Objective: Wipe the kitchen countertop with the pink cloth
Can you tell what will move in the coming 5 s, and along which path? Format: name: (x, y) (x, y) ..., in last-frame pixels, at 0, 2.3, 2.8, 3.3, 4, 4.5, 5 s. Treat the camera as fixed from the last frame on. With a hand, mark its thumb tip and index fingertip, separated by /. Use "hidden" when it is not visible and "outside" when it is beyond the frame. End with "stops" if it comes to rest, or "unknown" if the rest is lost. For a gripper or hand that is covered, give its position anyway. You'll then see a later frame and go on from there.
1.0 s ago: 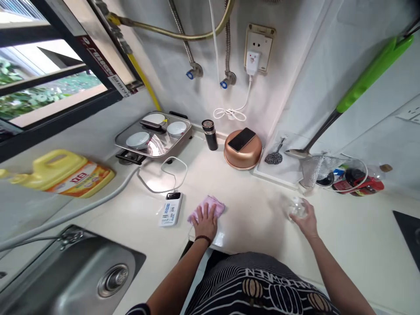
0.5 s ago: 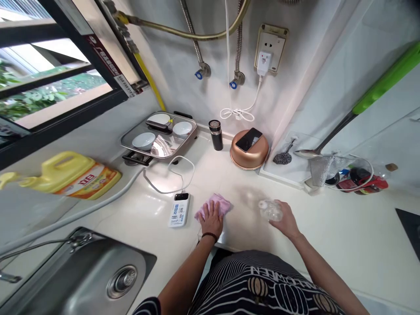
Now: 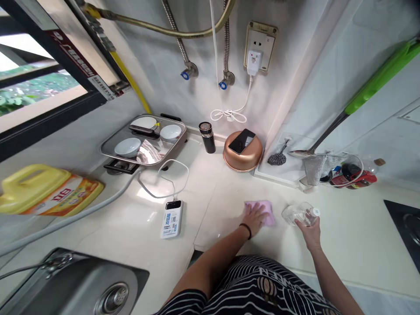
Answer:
pink cloth: (261, 212) (223, 180) (220, 189) (215, 210) (219, 205) (267, 221) (236, 198)
clear plastic bottle: (301, 214) hidden (326, 217) (329, 219) (330, 218) (325, 226) (324, 235)
left hand: (264, 223)/(269, 214) (225, 186)/(228, 178) (222, 198)/(224, 188) (217, 221)/(221, 208) (222, 216)/(226, 205) (268, 231)/(276, 223) (241, 208)/(241, 196)

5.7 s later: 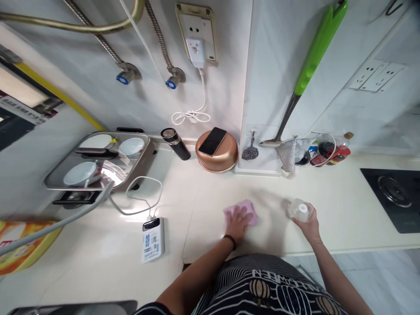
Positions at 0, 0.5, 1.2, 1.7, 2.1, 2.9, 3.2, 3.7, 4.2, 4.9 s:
pink cloth: (242, 213) (258, 185) (248, 207) (227, 209) (270, 223) (286, 210) (254, 208) (236, 211) (193, 216) (228, 203)
clear plastic bottle: (297, 209) (315, 213) (317, 208) stops
left hand: (247, 226)/(251, 215) (263, 194)/(266, 185) (250, 218)/(255, 209) (234, 218)/(234, 209) (258, 218)/(263, 212) (235, 223)/(239, 220) (237, 226)/(241, 217) (236, 224)/(237, 210) (196, 228)/(193, 214) (232, 215)/(230, 203)
right hand: (293, 217)/(304, 204) (307, 216)/(320, 212) (307, 213)/(320, 207) (294, 231)/(302, 222) (270, 236)/(267, 221) (286, 209)/(286, 209) (257, 215)/(255, 209) (265, 226)/(264, 220) (283, 235)/(284, 232) (283, 235)/(282, 231)

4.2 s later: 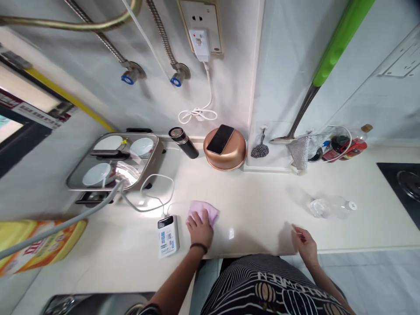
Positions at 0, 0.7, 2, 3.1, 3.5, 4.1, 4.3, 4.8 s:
pink cloth: (204, 213) (238, 200) (221, 186) (240, 205) (301, 226) (208, 225) (209, 225) (288, 225)
clear plastic bottle: (331, 207) (331, 207) (331, 207) (331, 207) (331, 205) (294, 216) (287, 222) (321, 202)
left hand: (208, 225)/(204, 211) (242, 212)/(240, 200) (230, 192)/(221, 185) (246, 219)/(244, 204) (301, 241)/(306, 227) (216, 229)/(205, 222) (217, 230)/(206, 222) (288, 241)/(291, 225)
right hand: (295, 233)/(295, 229) (294, 233)/(293, 229) (293, 236)/(292, 233) (321, 231)/(328, 224) (322, 215)/(335, 205) (303, 222)/(297, 206) (296, 226)/(286, 211) (313, 209)/(324, 199)

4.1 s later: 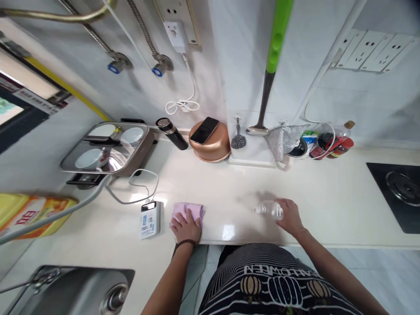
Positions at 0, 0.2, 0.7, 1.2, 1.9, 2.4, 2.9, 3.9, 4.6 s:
pink cloth: (188, 214) (189, 214) (268, 219) (203, 186) (265, 212) (203, 180) (270, 179) (263, 218) (276, 228)
clear plastic bottle: (270, 209) (264, 214) (299, 198) stops
white power bank: (150, 220) (150, 220) (150, 220) (150, 220) (150, 220) (150, 220) (150, 220) (150, 220) (160, 213)
left hand: (196, 219)/(186, 211) (197, 219)/(187, 211) (266, 235)/(271, 219) (211, 192)/(204, 184) (265, 226)/(267, 210) (212, 185)/(203, 177) (273, 190)/(272, 179) (185, 208)/(166, 205) (171, 212)/(147, 212)
right hand: (280, 216)/(276, 201) (274, 220)/(265, 205) (291, 204)/(304, 195) (298, 217)/(309, 211) (301, 232)/(309, 222) (300, 231)/(306, 221) (300, 231)/(305, 221) (264, 226)/(256, 214) (273, 239)/(267, 222)

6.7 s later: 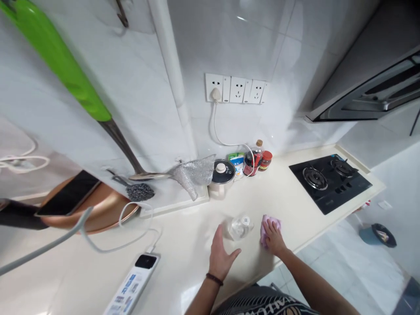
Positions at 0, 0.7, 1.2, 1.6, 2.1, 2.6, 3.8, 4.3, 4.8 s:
pink cloth: (270, 229) (270, 232) (271, 231) (236, 246) (262, 207) (225, 206) (266, 186) (239, 219) (289, 221)
clear plastic bottle: (238, 227) (234, 223) (215, 240) (206, 225) (186, 228) (187, 223) stops
left hand: (235, 247)/(221, 227) (236, 232)/(226, 213) (216, 252)/(219, 227) (206, 237)/(199, 216) (194, 237)/(170, 230) (192, 274)/(191, 273) (180, 287)/(179, 291) (177, 290)/(173, 277) (176, 289)/(172, 277)
right hand: (270, 239)/(263, 222) (270, 243)/(262, 225) (270, 242)/(263, 226) (238, 258)/(226, 244) (260, 211)/(257, 201) (225, 212)/(217, 203) (262, 189)/(262, 182) (235, 231)/(232, 215) (282, 223)/(283, 214)

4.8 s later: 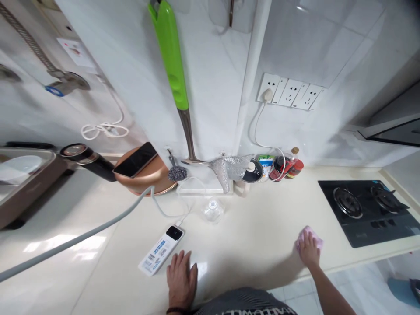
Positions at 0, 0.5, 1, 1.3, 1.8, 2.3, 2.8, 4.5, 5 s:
pink cloth: (308, 240) (243, 256) (307, 256) (250, 242) (240, 205) (245, 246) (242, 228) (267, 254) (323, 246)
white power bank: (161, 249) (161, 249) (161, 249) (161, 249) (161, 249) (161, 249) (161, 249) (180, 255) (207, 260)
left hand: (193, 265)/(191, 252) (195, 266)/(193, 254) (195, 268)/(194, 255) (195, 268)/(195, 255) (195, 270)/(196, 256) (195, 270)/(196, 256) (196, 270)/(197, 256) (186, 259)/(171, 251) (217, 261)/(203, 262)
right hand: (300, 239)/(302, 230) (239, 271)/(236, 250) (297, 250)/(303, 242) (243, 253)/(243, 236) (233, 212)/(233, 201) (241, 261)/(235, 244) (236, 238)/(233, 224) (261, 264)/(259, 246) (316, 247)/(316, 236)

